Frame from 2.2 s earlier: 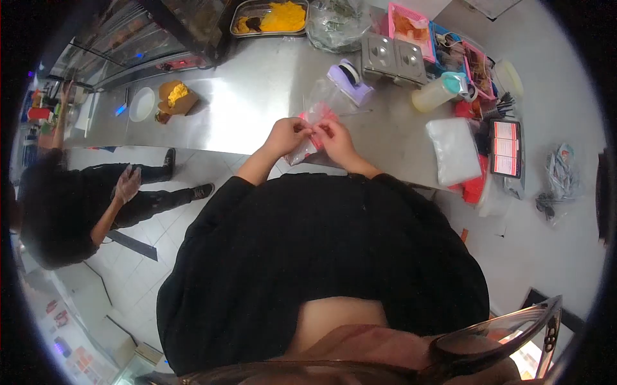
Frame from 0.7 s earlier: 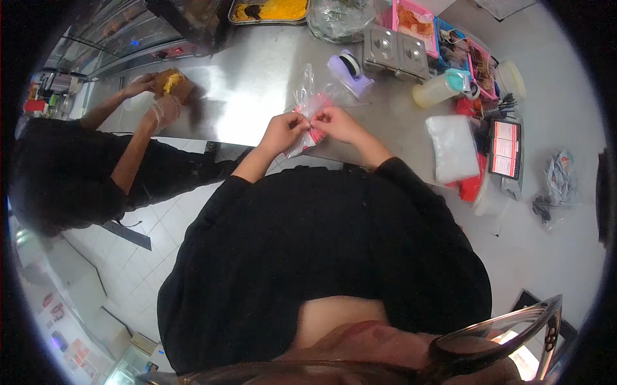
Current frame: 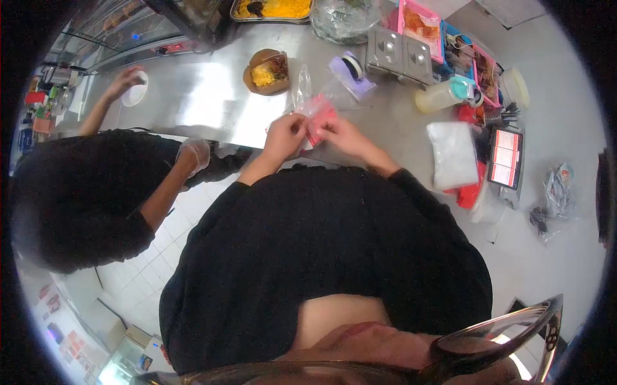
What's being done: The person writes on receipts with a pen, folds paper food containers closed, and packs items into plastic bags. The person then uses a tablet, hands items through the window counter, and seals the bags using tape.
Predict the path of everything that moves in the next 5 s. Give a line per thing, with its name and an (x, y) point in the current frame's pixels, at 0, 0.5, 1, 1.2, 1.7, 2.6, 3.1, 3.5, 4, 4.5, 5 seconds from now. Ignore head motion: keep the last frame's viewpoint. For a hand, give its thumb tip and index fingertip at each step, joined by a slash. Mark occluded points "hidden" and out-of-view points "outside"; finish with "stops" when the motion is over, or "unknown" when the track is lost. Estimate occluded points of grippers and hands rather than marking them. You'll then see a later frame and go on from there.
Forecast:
clear plastic bag with red box: (315, 117) (320, 116) (325, 116) (329, 120) (326, 121) (290, 117) (311, 116) (305, 118) (336, 116) (398, 155) hidden
left hand: (306, 124)/(303, 121) (303, 125)/(302, 122) (303, 124)/(303, 122) (303, 123)/(303, 123) (299, 125)/(299, 124) (271, 130)/(266, 125) (293, 127)/(288, 121) (288, 127)/(283, 121) (314, 126)/(314, 120) (440, 169)/(442, 170) (503, 263)/(505, 262)
right hand: (319, 132)/(318, 130) (370, 85)/(366, 89) (363, 82)/(366, 82) (371, 97)/(376, 93) (436, 138)/(439, 136) (498, 148)/(500, 144) (495, 145)/(495, 142) (494, 144)/(495, 142) (489, 185)/(492, 184) (473, 349)/(478, 348) (459, 374)/(459, 380)

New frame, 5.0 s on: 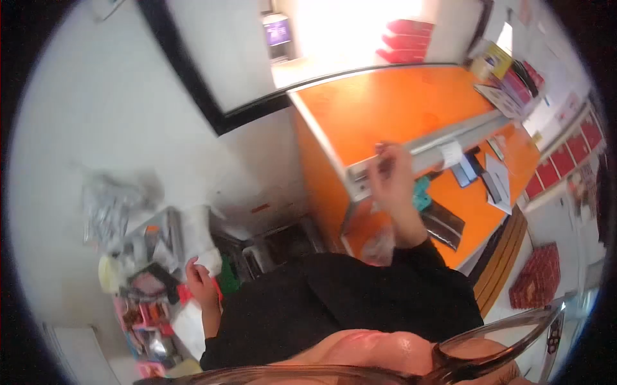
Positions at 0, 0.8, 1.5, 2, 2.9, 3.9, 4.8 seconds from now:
left hand: (198, 273)/(195, 266) (335, 113)/(340, 101) (344, 108)/(344, 99) (343, 100)/(344, 93) (341, 94)/(342, 86) (321, 75)/(312, 63) (357, 81)/(343, 55)

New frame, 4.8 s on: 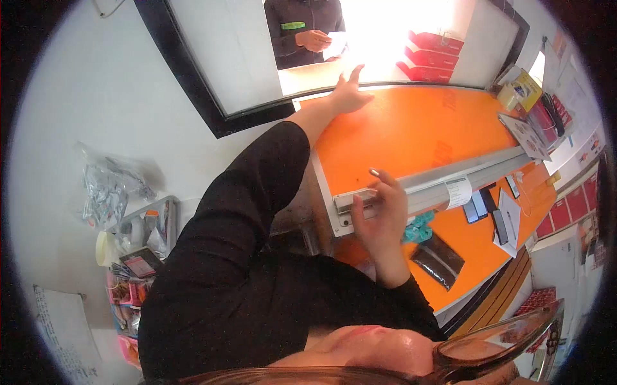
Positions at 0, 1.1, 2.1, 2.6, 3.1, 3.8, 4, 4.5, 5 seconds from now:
long printed receipt: (335, 44) (337, 73) (130, 337) outside outside outside outside stops
left hand: (372, 96)/(361, 65) (359, 92)/(337, 68) (131, 345)/(131, 342) outside outside outside outside stops
right hand: (357, 198)/(375, 187) (356, 199)/(372, 187) (133, 315)/(126, 302) outside outside outside outside outside outside

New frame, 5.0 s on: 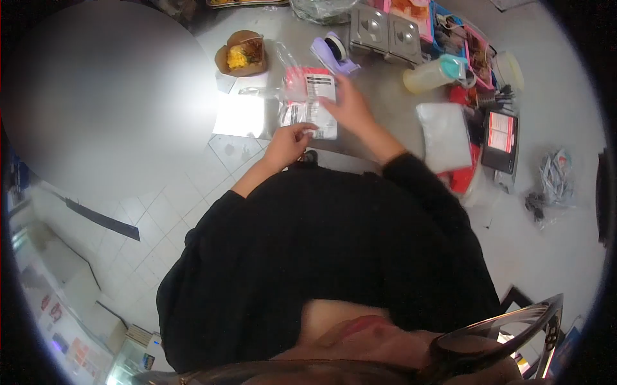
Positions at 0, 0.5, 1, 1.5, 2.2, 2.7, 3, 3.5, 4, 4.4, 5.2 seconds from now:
clear plastic bag with red box: (299, 90) (395, 138) (493, 370) hidden hidden hidden hidden hidden hidden hidden hidden
long printed receipt: (321, 104) (400, 161) (509, 368) hidden hidden hidden hidden hidden hidden hidden hidden
short printed receipt: (226, 84) (226, 84) (226, 84) (226, 84) (226, 84) (226, 84) (234, 67) (225, 65) (225, 65) (228, 66) (231, 69)
purple pen: (345, 86) (345, 86) (345, 86) (345, 86) (345, 86) (335, 84) (284, 89) (249, 73) (254, 81) stops
left hand: (309, 137)/(314, 130) (317, 163)/(320, 158) (426, 199)/(425, 197) (391, 188)/(384, 186) (238, 96)/(235, 77) (249, 97)/(249, 86) (229, 80)/(227, 66) (233, 85)/(229, 66) stops
right hand: (325, 102)/(336, 87) (425, 169)/(420, 165) (499, 375)/(498, 372) (489, 352)/(487, 352) (411, 141)/(412, 136) (349, 98)/(353, 95) (266, 92)/(268, 87) (236, 77)/(237, 73) (243, 83)/(245, 77) (244, 81)/(245, 76) (244, 88)/(244, 82)

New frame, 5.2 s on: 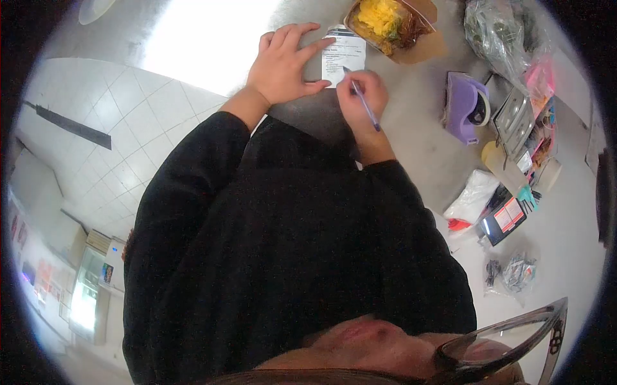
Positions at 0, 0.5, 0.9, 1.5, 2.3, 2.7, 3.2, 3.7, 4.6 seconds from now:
brown paper food container: (393, 26) (393, 26) (393, 26) (420, 128) (429, 157) (422, 148) (417, 153) (418, 156) (410, 153)
purple pen: (362, 98) (371, 100) (335, 76) stops
left hand: (322, 79)/(335, 40) (324, 81)/(334, 40) (324, 84)/(332, 41) (329, 92)/(339, 53) (416, 173)/(453, 137) (400, 158)/(438, 138) (410, 135)/(442, 136) (404, 159)/(427, 147) (407, 163)/(408, 153)
right hand: (337, 83)/(344, 80) (342, 86)/(353, 75) (371, 71)/(394, 73) (428, 150)/(424, 150) (445, 187)/(454, 169) (435, 166)/(439, 154) (411, 184)/(429, 166) (419, 164)/(442, 152) (423, 155)/(434, 137)

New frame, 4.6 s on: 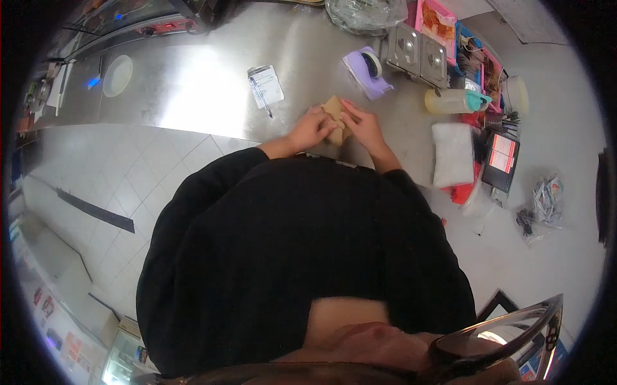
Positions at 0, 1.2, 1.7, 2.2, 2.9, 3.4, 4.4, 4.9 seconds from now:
brown paper food container: (334, 120) (345, 119) (348, 118) (349, 119) (353, 118) stops
short printed receipt: (266, 86) (266, 86) (266, 86) (266, 86) (266, 86) (266, 86) (277, 81) (350, 120)
left hand: (333, 126)/(330, 119) (341, 120)/(338, 117) (340, 118)/(337, 116) (339, 117)/(336, 116) (345, 130)/(343, 104) (318, 109)/(318, 81) (275, 78)/(270, 69) (343, 119)/(344, 101)
right hand: (343, 116)/(345, 100) (348, 129)/(347, 112) (351, 129)/(350, 111) (352, 129)/(350, 112) (350, 129)/(348, 112) (382, 85)/(377, 85) (385, 100)/(391, 97) (383, 140)/(384, 138)

